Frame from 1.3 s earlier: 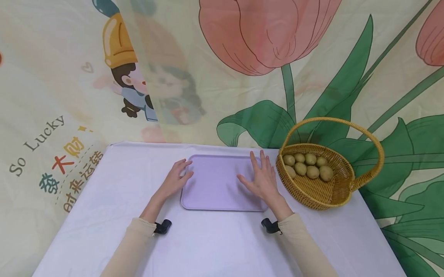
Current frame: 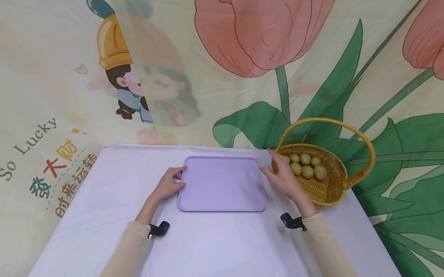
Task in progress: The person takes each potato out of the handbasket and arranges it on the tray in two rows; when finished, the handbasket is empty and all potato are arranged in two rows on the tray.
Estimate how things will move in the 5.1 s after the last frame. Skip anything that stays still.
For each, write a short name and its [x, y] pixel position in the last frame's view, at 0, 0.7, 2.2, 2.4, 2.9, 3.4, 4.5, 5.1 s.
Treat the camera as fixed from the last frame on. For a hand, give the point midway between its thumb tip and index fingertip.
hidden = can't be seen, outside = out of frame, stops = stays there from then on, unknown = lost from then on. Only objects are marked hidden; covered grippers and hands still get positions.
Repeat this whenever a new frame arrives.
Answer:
right hand: [264, 158] [293, 155] [320, 162] [320, 164] [319, 167] [319, 169] [322, 167] [322, 163]

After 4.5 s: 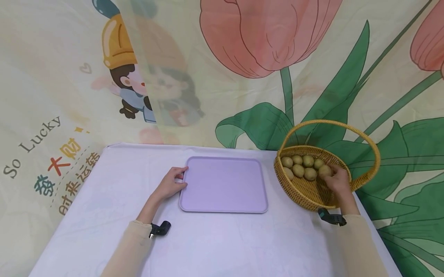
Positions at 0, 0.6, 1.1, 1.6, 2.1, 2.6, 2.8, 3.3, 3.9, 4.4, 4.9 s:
small yellow-brown potato: [325, 172] [324, 168] [322, 165] [317, 163] [309, 162] [298, 161] [294, 161] [283, 159] [269, 158] [260, 159] [250, 159]
right hand: [326, 169] [325, 165] [323, 162] [318, 161] [310, 160] [299, 160] [294, 159] [284, 158] [270, 157] [260, 158] [248, 158]

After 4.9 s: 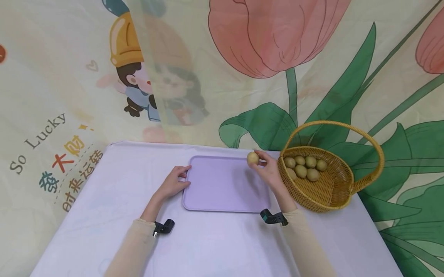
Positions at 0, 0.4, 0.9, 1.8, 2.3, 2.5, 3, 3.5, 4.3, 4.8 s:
small yellow-brown potato: [253, 158] [246, 159] [235, 160] [214, 163] [203, 166] stops
right hand: [252, 158] [244, 158] [234, 158] [211, 162] [201, 166] stops

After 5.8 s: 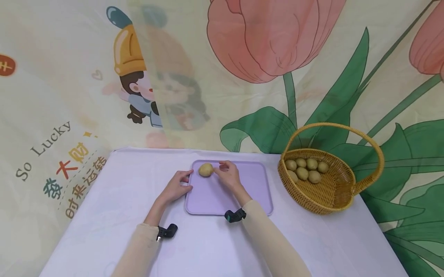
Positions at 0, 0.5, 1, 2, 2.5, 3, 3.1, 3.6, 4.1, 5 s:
right hand: [215, 166] [221, 164] [226, 160] [243, 157] [258, 157] [276, 155] [280, 155] [295, 159] [297, 165] [295, 177]

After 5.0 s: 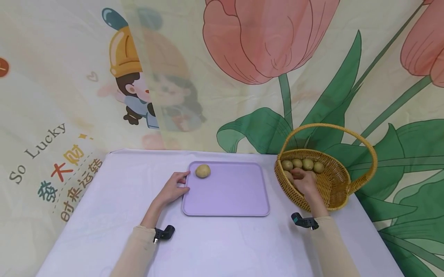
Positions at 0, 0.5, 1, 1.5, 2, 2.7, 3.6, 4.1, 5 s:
small yellow-brown potato: [289, 176] [288, 176] [288, 176] [289, 172] [287, 164] [254, 167] [226, 172] [220, 173] [218, 172]
right hand: [291, 177] [290, 178] [289, 177] [292, 172] [290, 163] [255, 166] [226, 171] [220, 172] [220, 171]

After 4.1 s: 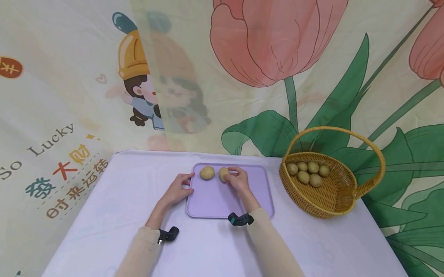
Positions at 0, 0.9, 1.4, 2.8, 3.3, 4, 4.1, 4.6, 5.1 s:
small yellow-brown potato: [316, 181] [316, 181] [316, 181] [316, 181] [316, 181] [315, 181] [316, 180] [316, 179] [308, 171]
right hand: [225, 174] [224, 173] [234, 169] [299, 167] [315, 170] [315, 176] [316, 177] [316, 176] [309, 168]

